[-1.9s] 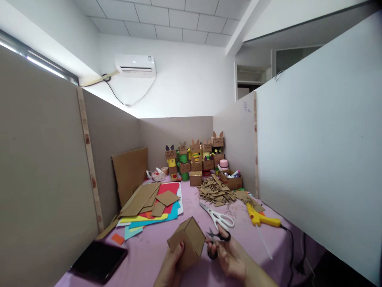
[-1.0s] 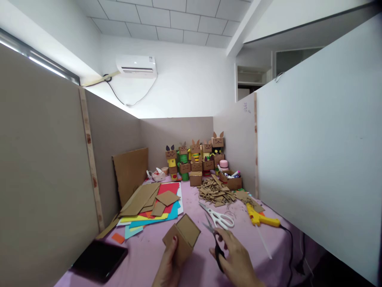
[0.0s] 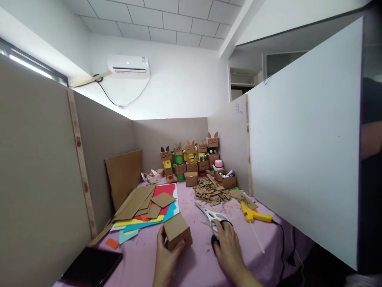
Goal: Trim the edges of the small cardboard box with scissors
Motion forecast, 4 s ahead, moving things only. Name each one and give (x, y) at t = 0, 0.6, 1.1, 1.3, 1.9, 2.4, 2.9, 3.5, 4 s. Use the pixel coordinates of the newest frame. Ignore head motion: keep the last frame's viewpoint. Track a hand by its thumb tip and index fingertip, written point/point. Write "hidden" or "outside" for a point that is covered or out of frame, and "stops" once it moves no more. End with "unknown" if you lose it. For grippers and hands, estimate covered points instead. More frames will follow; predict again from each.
small cardboard box: (178, 232) (182, 235) (182, 235) (184, 235) (188, 249) (197, 243) (205, 245) (194, 246) (194, 244)
black-handled scissors: (215, 233) (211, 235) (225, 231) (226, 230) (218, 244) (213, 256) (220, 242) (217, 249) (221, 258)
left hand: (185, 237)/(168, 222) (205, 226)/(206, 227) (182, 210)/(174, 200) (186, 230)/(162, 216) (188, 262)/(182, 227) (199, 256)/(186, 235) (198, 283)/(191, 228) (201, 267)/(180, 231) (201, 262)/(190, 222)
right hand: (221, 242)/(215, 221) (216, 242)/(212, 221) (220, 231)/(222, 220) (220, 230)/(221, 223) (215, 254)/(212, 238) (201, 260)/(211, 237) (217, 271)/(206, 229) (219, 266)/(211, 249) (229, 280)/(215, 251)

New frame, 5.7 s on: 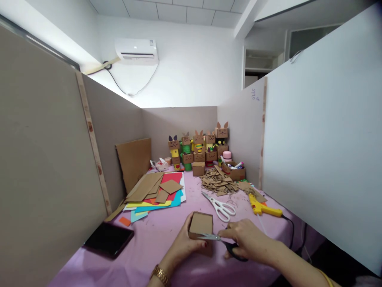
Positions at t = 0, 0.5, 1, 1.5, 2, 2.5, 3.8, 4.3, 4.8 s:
black-handled scissors: (222, 241) (221, 239) (220, 238) (220, 239) (218, 238) (217, 237) (212, 238) stops
right hand: (226, 260)/(220, 241) (224, 258)/(221, 239) (222, 259)/(221, 239) (223, 256)/(222, 239) (221, 253)/(219, 238) (220, 251)/(218, 237) (214, 242)/(213, 238) stops

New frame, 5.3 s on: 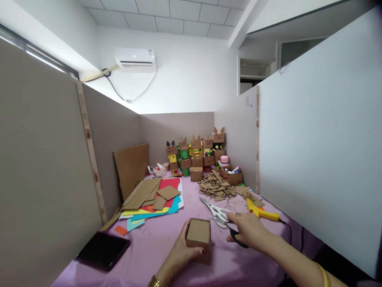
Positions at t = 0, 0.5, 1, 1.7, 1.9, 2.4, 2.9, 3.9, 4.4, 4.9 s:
black-handled scissors: (229, 228) (219, 227) (219, 226) (218, 225) (218, 225) (216, 223) (214, 223) stops
right hand: (230, 241)/(229, 224) (219, 243)/(220, 226) (218, 240)/(221, 226) (217, 238)/(220, 226) (218, 238)/(220, 226) (215, 236)/(217, 224) (214, 235)/(215, 224) (214, 232)/(216, 224) (212, 229)/(213, 224) (217, 223)/(213, 223)

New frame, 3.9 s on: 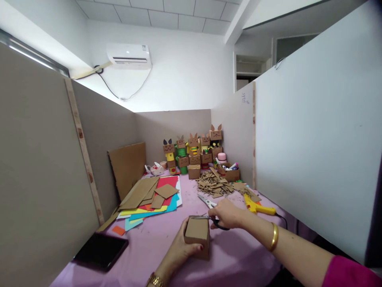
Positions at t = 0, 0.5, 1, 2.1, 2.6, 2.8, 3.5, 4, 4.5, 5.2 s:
black-handled scissors: (213, 219) (211, 219) (210, 218) (206, 218) (206, 218) (204, 218) (202, 218) (203, 217) (202, 217) (206, 208)
right hand: (212, 228)/(214, 221) (210, 226)/(211, 221) (215, 220)/(211, 220) (211, 221)/(206, 219) (211, 219)/(206, 219) (210, 219)/(204, 219) (209, 219)/(203, 219) (209, 217)/(205, 219) (209, 218)/(204, 218) (205, 216)/(205, 212)

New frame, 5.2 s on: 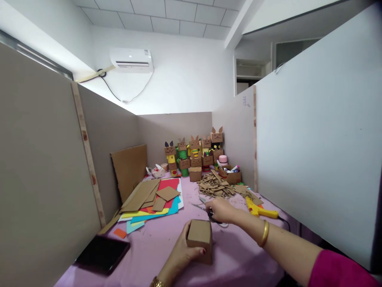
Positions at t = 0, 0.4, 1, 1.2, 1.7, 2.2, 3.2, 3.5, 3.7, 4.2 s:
black-handled scissors: (208, 210) (219, 211) (214, 212) (214, 214) (214, 212) (214, 213) (217, 213) (218, 213) stops
left hand: (204, 253)/(199, 222) (203, 249)/(195, 219) (195, 231)/(181, 213) (190, 218)/(180, 207) (208, 205)/(210, 208) (207, 201)/(204, 202) unknown
right hand: (207, 218)/(207, 214) (211, 211)/(212, 209) (218, 220)/(213, 206) (219, 221)/(213, 205) (219, 220)/(214, 204) (220, 219)/(214, 204) (217, 212)/(219, 202) stops

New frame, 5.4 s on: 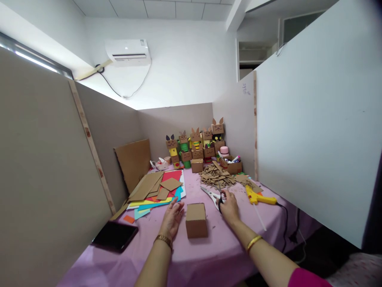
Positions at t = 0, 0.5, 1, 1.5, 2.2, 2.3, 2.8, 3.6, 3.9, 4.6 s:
left hand: (177, 202)/(178, 199) (172, 200)/(176, 197) (171, 201)/(175, 198) (169, 201)/(174, 199) (159, 204)/(174, 199) (159, 204)/(173, 199) (158, 204)/(173, 199) (163, 200)/(170, 209) (165, 201)/(171, 209) (176, 203)/(179, 201)

